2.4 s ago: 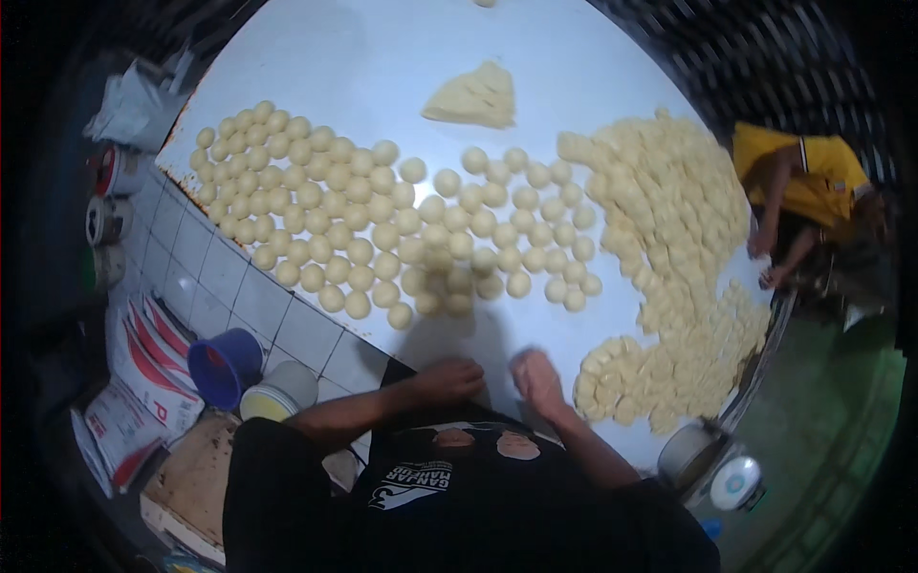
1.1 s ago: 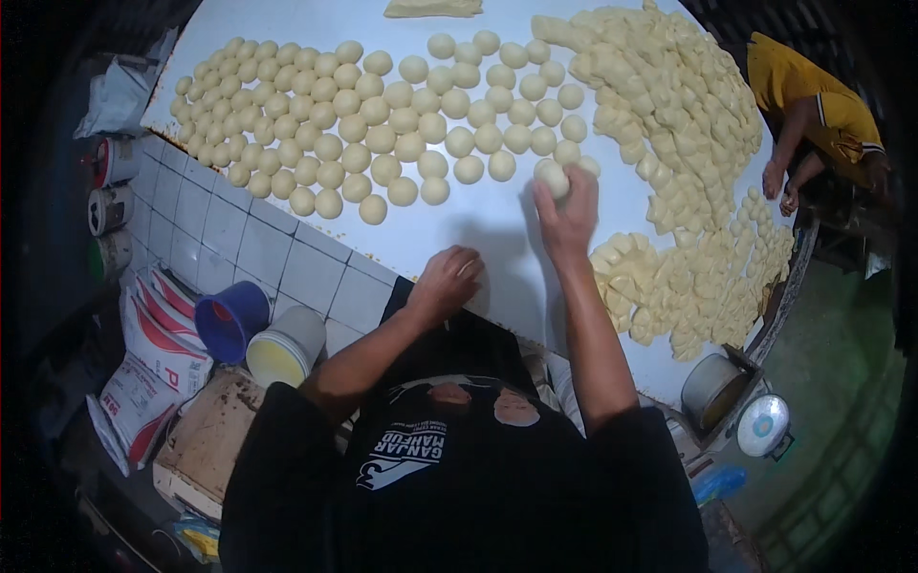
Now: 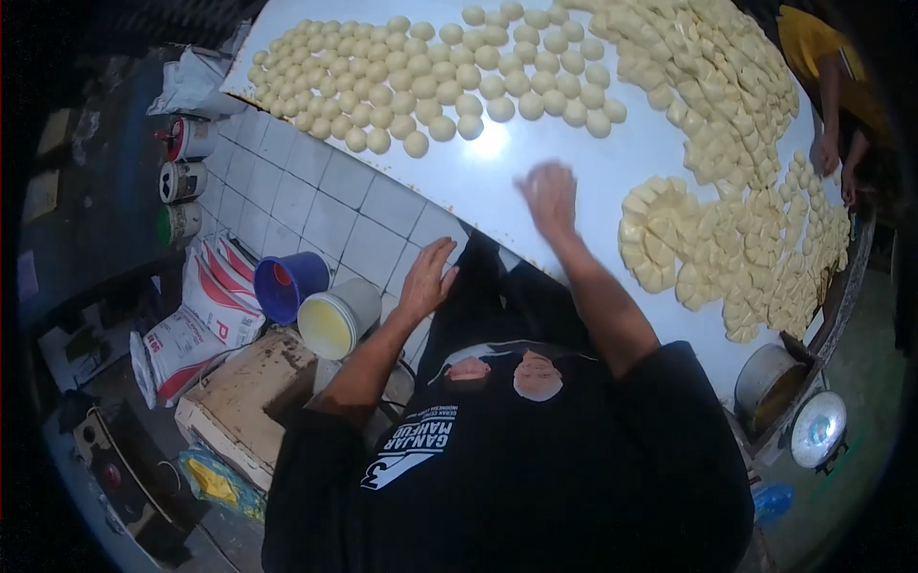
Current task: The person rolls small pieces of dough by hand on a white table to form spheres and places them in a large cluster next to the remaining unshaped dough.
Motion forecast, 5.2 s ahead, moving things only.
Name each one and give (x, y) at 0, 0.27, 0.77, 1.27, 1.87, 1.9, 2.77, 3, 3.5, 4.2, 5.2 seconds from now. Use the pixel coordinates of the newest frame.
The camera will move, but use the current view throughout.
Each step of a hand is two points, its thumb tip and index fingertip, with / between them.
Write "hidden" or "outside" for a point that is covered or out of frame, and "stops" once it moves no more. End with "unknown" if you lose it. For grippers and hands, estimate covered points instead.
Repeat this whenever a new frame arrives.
small dough ball: (548, 186) (579, 177) (413, 154) (392, 154) (542, 217) (545, 205) outside (517, 224) (538, 179) (394, 156) (397, 149)
left hand: (456, 270)/(453, 243) (436, 270)/(429, 247) (405, 209)/(397, 187) (415, 170)/(417, 146) (361, 277)/(354, 256) (351, 287)/(344, 268) (357, 258)/(356, 252) (390, 244)/(391, 239) (420, 256)/(422, 239) (404, 198)/(400, 159) (472, 237)/(476, 240)
right hand: (519, 185)/(533, 183) (554, 177)/(564, 175) (427, 170)/(429, 139) (506, 222)/(513, 210) (506, 216)/(513, 203) (520, 220)/(527, 206) (484, 2)/(493, 3) (515, 241)/(521, 233) (515, 178)/(527, 174) (442, 195)/(455, 184) (554, 258)/(567, 259)

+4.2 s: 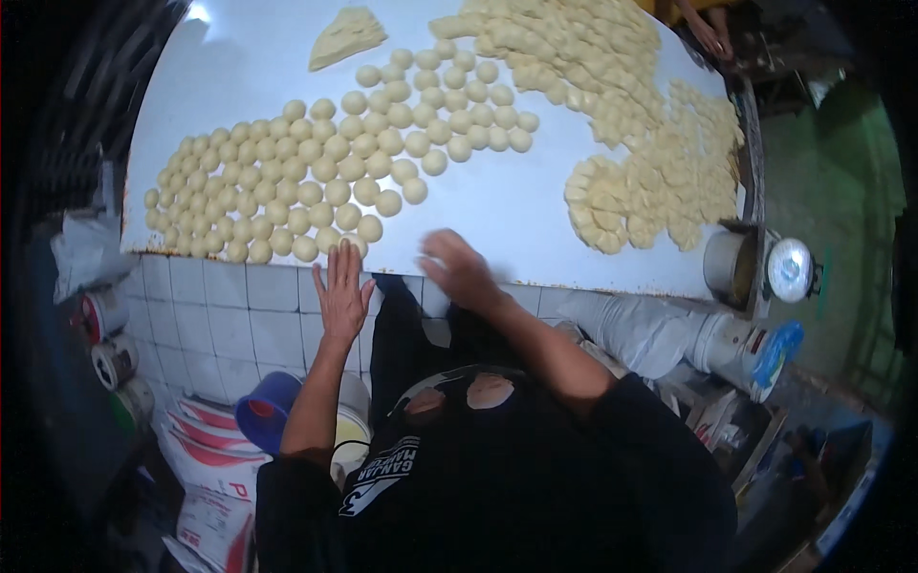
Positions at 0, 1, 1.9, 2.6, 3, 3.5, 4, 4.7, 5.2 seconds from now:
small dough ball: hidden (437, 297) (458, 213) (470, 224) (477, 256) (442, 218) (465, 261) (399, 75) (475, 224)
small dough ball: hidden (557, 275) (548, 221) (535, 207) (532, 235) (540, 206) (446, 73) (538, 259) (534, 195)
left hand: (371, 282)/(353, 248) (455, 288)/(456, 288) (488, 221)/(480, 215) (500, 218)/(489, 219) (502, 255)/(495, 252) (471, 213)/(465, 209) (476, 268)/(480, 254) (424, 62)/(413, 72) (500, 225)/(495, 216)
right hand: (421, 266)/(427, 250) (532, 270)/(540, 265) (512, 248)/(527, 245) (501, 206)/(516, 204) (502, 239)/(512, 232) (511, 243)/(522, 235) (443, 84)/(445, 78) (522, 277)/(528, 268) (501, 200)/(514, 195)

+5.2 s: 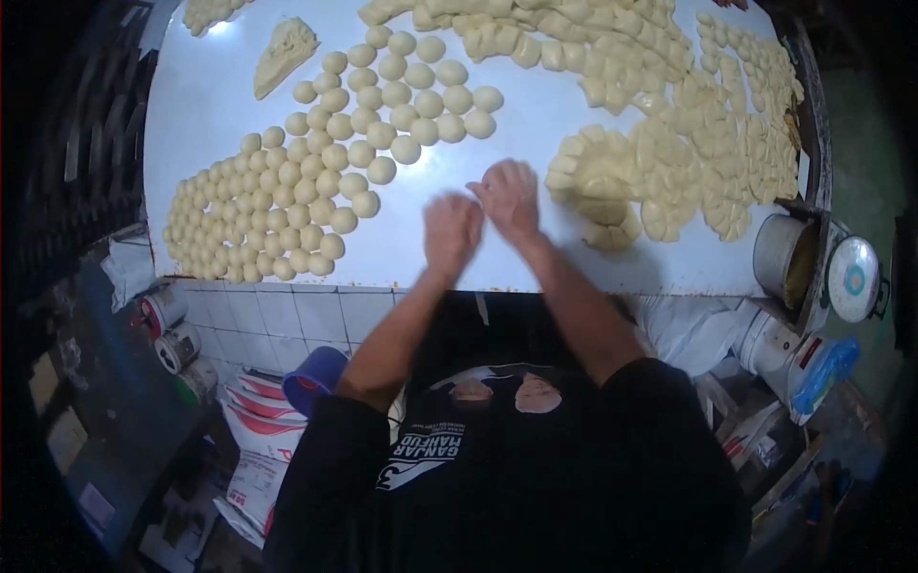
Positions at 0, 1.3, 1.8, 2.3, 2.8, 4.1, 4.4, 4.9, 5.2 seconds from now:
small dough ball: (455, 219) (496, 237) (517, 188) (502, 88) (475, 73) stops
small dough ball: (506, 185) (504, 120) stops
small dough ball: hidden hidden hidden hidden (527, 290) (474, 279) (513, 229) (528, 254) (533, 250)
small dough ball: hidden hidden hidden hidden hidden (417, 264) (453, 257) (408, 251) (408, 247)
left hand: (479, 219)/(471, 210) (462, 246)/(455, 210) (450, 240)/(435, 206) (455, 251)/(444, 217) (508, 221)/(507, 194) (428, 266)/(418, 247) (478, 272)/(477, 259) (431, 255)/(428, 243) (444, 257)/(441, 244)
right hand: (474, 192)/(489, 185) (483, 235)/(501, 205) (483, 196)/(496, 186) (473, 92)/(497, 74) (509, 294)/(515, 289) (472, 286)/(487, 282) (477, 222)/(500, 218) (500, 261)/(514, 248) (499, 252)/(511, 244)

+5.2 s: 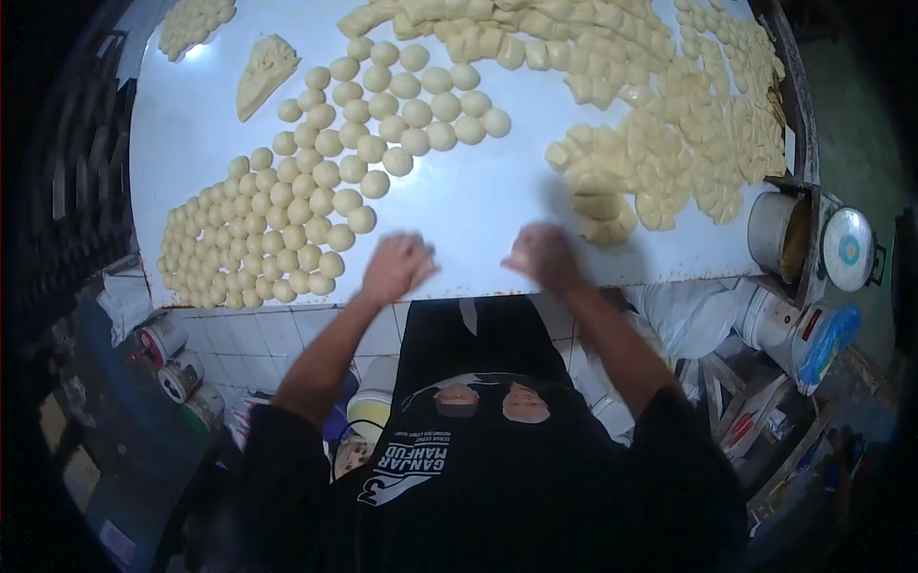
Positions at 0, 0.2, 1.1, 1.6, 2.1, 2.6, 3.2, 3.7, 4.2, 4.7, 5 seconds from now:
small dough ball: (534, 249) (510, 209) (526, 195) (523, 239) (495, 151) (306, 52) (505, 242) (525, 182) (534, 231) (495, 81) (495, 81)
small dough ball: (409, 256) (455, 232) (417, 210) (434, 251) (427, 243) (242, 92) (426, 267) (447, 208) (447, 251) (501, 230) (501, 208)
left hand: (446, 263)/(441, 250) (478, 236)/(470, 230) (442, 210)/(436, 204) (459, 253)/(455, 241) (443, 249)/(442, 233) (239, 83)/(234, 78) (457, 277)/(449, 269) (482, 210)/(473, 201) (463, 260)/(466, 245) (475, 251)/(471, 213) (466, 241)/(454, 207)
right hand: (500, 254)/(511, 245) (478, 210)/(493, 206) (491, 211)/(505, 202) (493, 249)/(504, 242) (481, 156)/(495, 152) (300, 72)/(307, 63) (478, 241)/(491, 230) (487, 195)/(502, 186) (516, 237)/(520, 217) (489, 207)/(506, 189) (475, 214)/(483, 199)

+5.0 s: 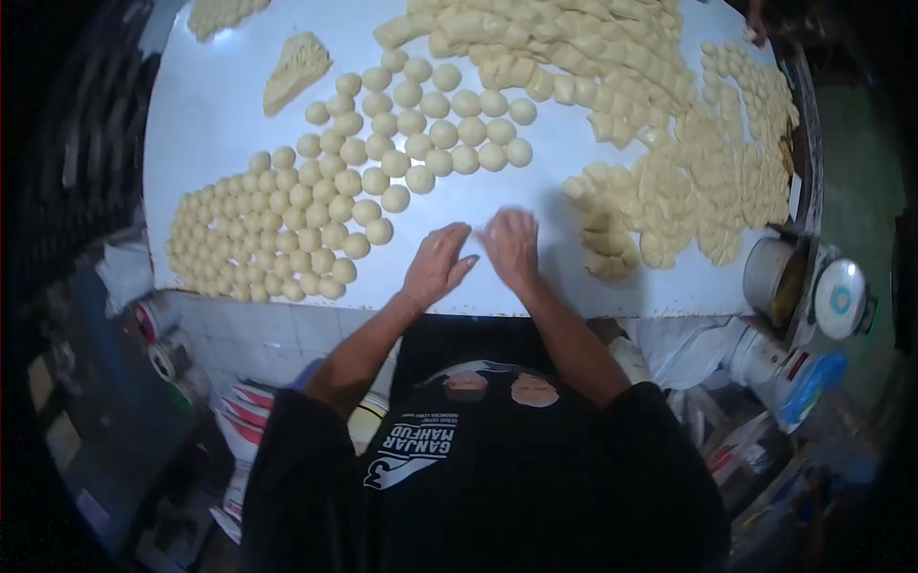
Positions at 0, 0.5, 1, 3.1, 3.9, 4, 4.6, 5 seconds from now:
small dough ball: (511, 232) (531, 232) (534, 134) stops
small dough ball: hidden hidden (583, 250) (533, 214) (519, 264) (540, 248) (540, 250) (306, 47)
small dough ball: hidden hidden (543, 209) (446, 227) (453, 282) (418, 262) (435, 274) (404, 258)
left hand: (475, 262)/(467, 228) (468, 287)/(462, 255) (547, 230)/(552, 194) (480, 238)/(470, 230) (479, 281)/(473, 276) (446, 259)/(440, 254) (465, 276)/(460, 261) (438, 277)/(444, 254)
right hand: (485, 236)/(495, 222) (524, 244)/(531, 215) (556, 253)/(571, 238) (493, 224)/(508, 216) (490, 270)/(499, 261) (518, 265)/(523, 254) (518, 248)/(529, 232) (301, 50)/(300, 39)

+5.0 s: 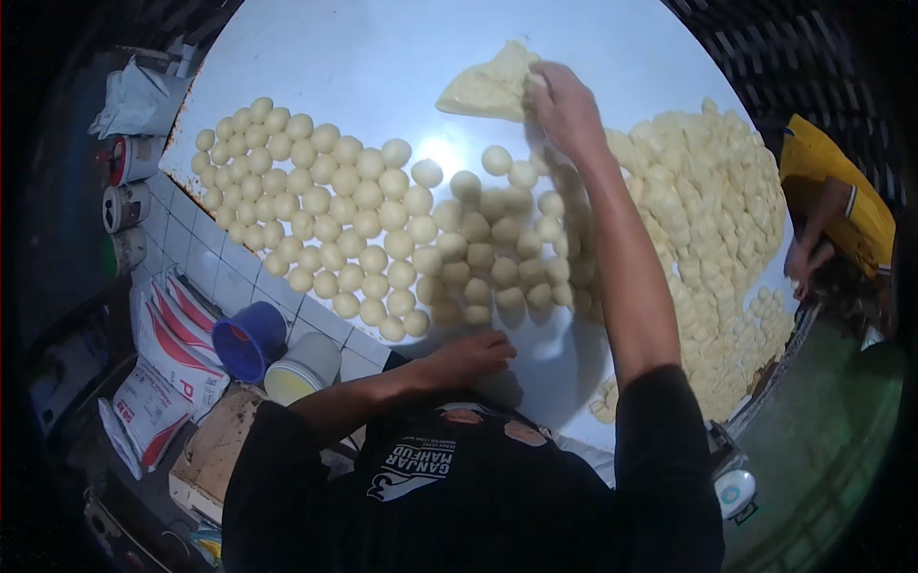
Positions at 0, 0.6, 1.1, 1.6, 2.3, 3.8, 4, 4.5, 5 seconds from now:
small dough ball: (538, 86) (568, 388) (568, 367) (582, 377) (590, 372) (657, 308) stops
small dough ball: (489, 352) (525, 166) (533, 381) (520, 347) (534, 363) (640, 332) stops
small cut dough piece: hidden hidden hidden hidden hidden hidden (640, 355) (508, 344) (497, 344)
left hand: (492, 367)/(510, 354) (546, 173)/(530, 172) (530, 370)/(531, 364) (521, 340)/(523, 334) (515, 359)/(533, 348) (532, 363)/(553, 345) (625, 359)/(645, 351) (496, 351)/(509, 335) (505, 353)/(515, 347)
right hand: (532, 84)/(534, 67) (544, 382)/(552, 383) (541, 348)/(552, 350) (550, 363)/(565, 362) (574, 369)/(595, 349) (616, 343)/(636, 340) (538, 420)/(549, 411) (590, 416)/(593, 409) (576, 402)/(589, 393)

